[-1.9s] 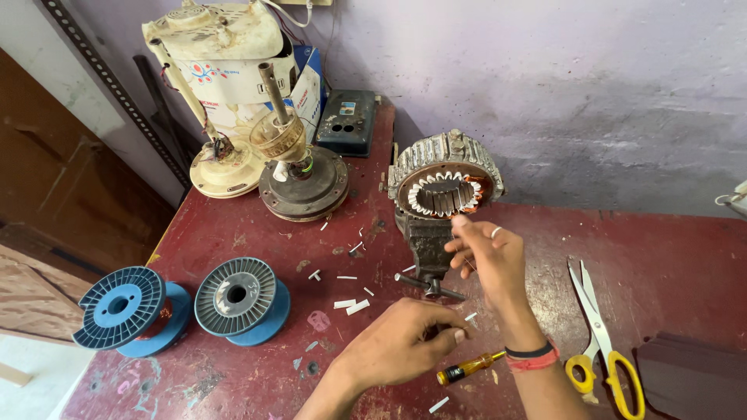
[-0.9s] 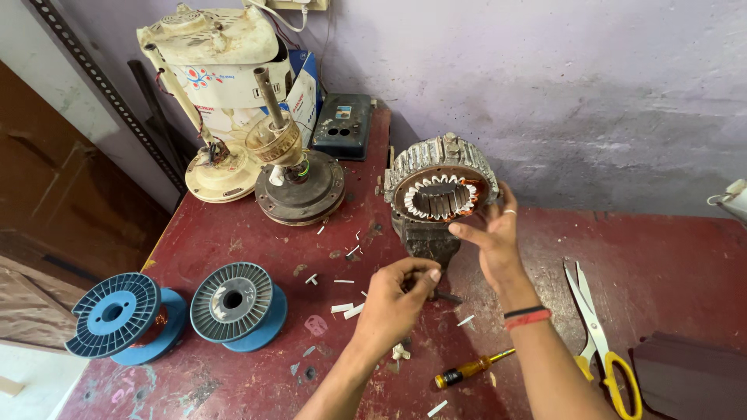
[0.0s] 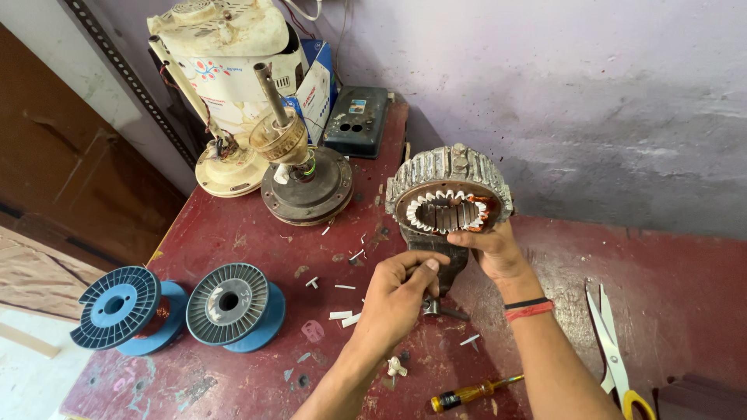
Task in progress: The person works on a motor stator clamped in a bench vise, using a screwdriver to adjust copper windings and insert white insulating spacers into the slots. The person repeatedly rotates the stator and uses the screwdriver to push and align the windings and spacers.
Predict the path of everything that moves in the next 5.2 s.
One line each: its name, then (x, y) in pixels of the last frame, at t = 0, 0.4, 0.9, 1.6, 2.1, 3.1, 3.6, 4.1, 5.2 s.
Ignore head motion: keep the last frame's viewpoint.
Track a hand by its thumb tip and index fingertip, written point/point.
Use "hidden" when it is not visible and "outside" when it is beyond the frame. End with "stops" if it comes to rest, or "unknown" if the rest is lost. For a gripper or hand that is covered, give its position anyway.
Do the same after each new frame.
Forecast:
thin copper wire: (445, 251) (448, 240) (448, 245) (446, 291) (445, 276) (448, 293) (458, 251) (458, 303) (444, 310)
left hand: (433, 264)/(449, 264) (441, 254)/(455, 241) (444, 256)/(457, 251) (437, 342)/(446, 336) (433, 318)/(423, 297) (436, 367)/(433, 349) (467, 254)/(468, 256) outside outside/(407, 401)

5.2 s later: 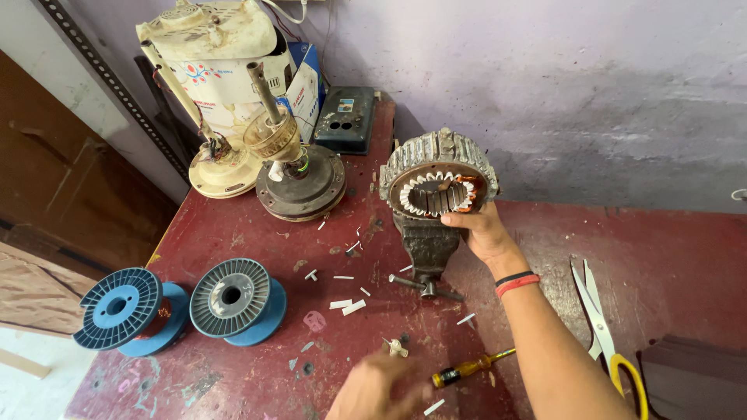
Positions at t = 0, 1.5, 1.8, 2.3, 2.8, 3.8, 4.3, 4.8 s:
thin copper wire: (441, 286) (444, 274) (440, 292) (452, 235) (442, 290) (435, 214) (434, 218) (444, 225)
left hand: (422, 390)/(410, 373) (437, 327)/(441, 320) (417, 412)/(417, 411) (462, 239)/(449, 240) (422, 418)/(426, 411) (429, 221)/(428, 187) stops
right hand: (444, 220)/(444, 187) (446, 220)/(446, 186) (445, 219)/(445, 186) (448, 216)/(445, 184) (444, 219)/(443, 185) (442, 218)/(442, 190) (441, 219)/(440, 193) (447, 233)/(453, 231)

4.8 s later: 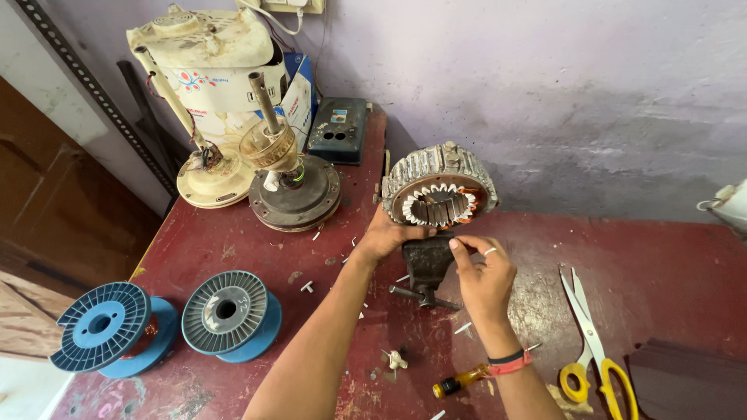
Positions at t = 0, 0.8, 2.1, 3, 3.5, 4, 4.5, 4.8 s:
thin copper wire: (451, 237) (450, 266) (442, 216) (451, 236) (440, 226) stops
right hand: (454, 245)/(459, 242) (451, 302)/(453, 303) (441, 220)/(446, 217) (450, 246)/(454, 240) (466, 243)/(506, 192) (454, 239)/(446, 209) (445, 233)/(442, 209) (444, 229)/(443, 201)

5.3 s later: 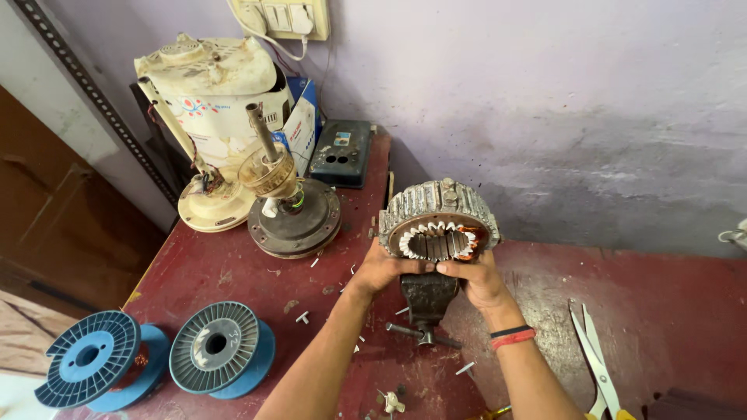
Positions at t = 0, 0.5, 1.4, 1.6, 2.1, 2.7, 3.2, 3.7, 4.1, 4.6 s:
thin copper wire: (437, 264) (448, 266) (449, 313) (447, 324) (442, 343) (444, 354) (462, 336) (474, 297) (448, 280) (439, 285)
left hand: (429, 269)/(430, 230) (427, 271)/(426, 234) (426, 270)/(427, 235) (428, 272)/(427, 235) (403, 292)/(383, 257) (446, 329)/(448, 301) (438, 344)/(457, 318) (440, 306)/(439, 296) (437, 282)/(432, 278) (433, 280)/(429, 277)
right hand: (443, 266)/(446, 233) (445, 276)/(461, 271) (440, 414)/(447, 418) outside outside outside (485, 353)/(479, 365) (520, 299)/(512, 301) (471, 300)/(474, 276) (446, 298)/(454, 267)

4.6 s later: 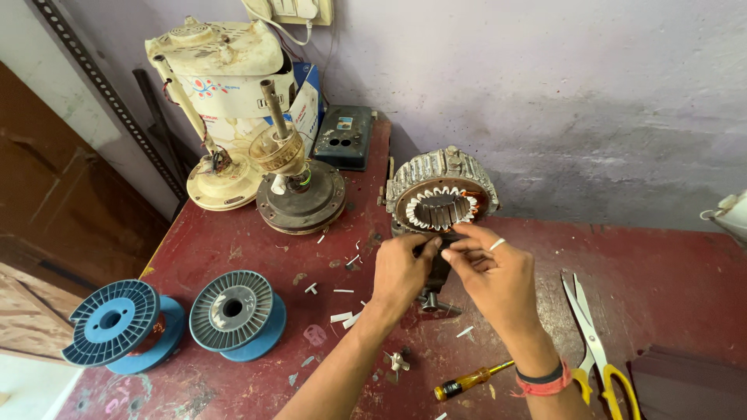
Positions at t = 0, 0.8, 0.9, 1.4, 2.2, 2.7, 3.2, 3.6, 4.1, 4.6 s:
thin copper wire: (442, 245) (430, 243) (432, 242) (450, 239) (451, 224) (455, 214) (452, 213) (447, 208) (449, 222) (454, 235)
left hand: (436, 242)/(433, 240) (430, 250)/(429, 236) (433, 250)/(431, 236) (441, 247)/(435, 235) (437, 234)/(433, 232) (375, 219)/(382, 216) (371, 167)/(411, 182) (395, 158)/(427, 185) (399, 168)/(422, 177) (399, 167)/(423, 179)
right hand: (449, 255)/(457, 227) (436, 253)/(435, 239) (435, 252)/(438, 239) (457, 237)/(457, 230) (455, 224)/(462, 215) (453, 220)/(459, 218) (450, 218)/(454, 219) (447, 212)/(453, 210) (452, 231)/(457, 224) (455, 248)/(456, 245)

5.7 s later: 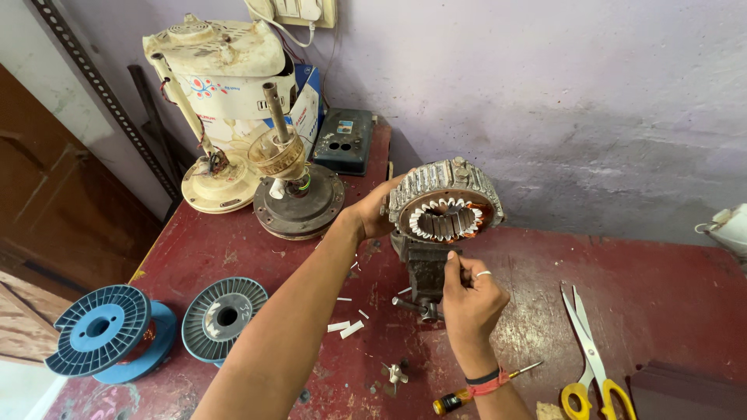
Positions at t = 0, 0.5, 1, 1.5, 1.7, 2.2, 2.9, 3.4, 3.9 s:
thin copper wire: (452, 246) (456, 252) (457, 259) (450, 240) (445, 238) (442, 241) (443, 244) (448, 247) (450, 279)
left hand: (412, 175)/(433, 186) (416, 186)/(430, 196) (411, 192)/(428, 195) (403, 197)/(422, 201) (401, 199)/(418, 201) (389, 203)/(410, 199) (440, 249)/(434, 213) stops
right hand: (453, 255)/(454, 263) (455, 266)/(455, 274) (458, 277)/(456, 285) (459, 251)/(496, 213) (454, 240)/(456, 203) (446, 245)/(448, 213) (445, 247)/(447, 219) (452, 253)/(465, 245) (455, 310)/(452, 318)

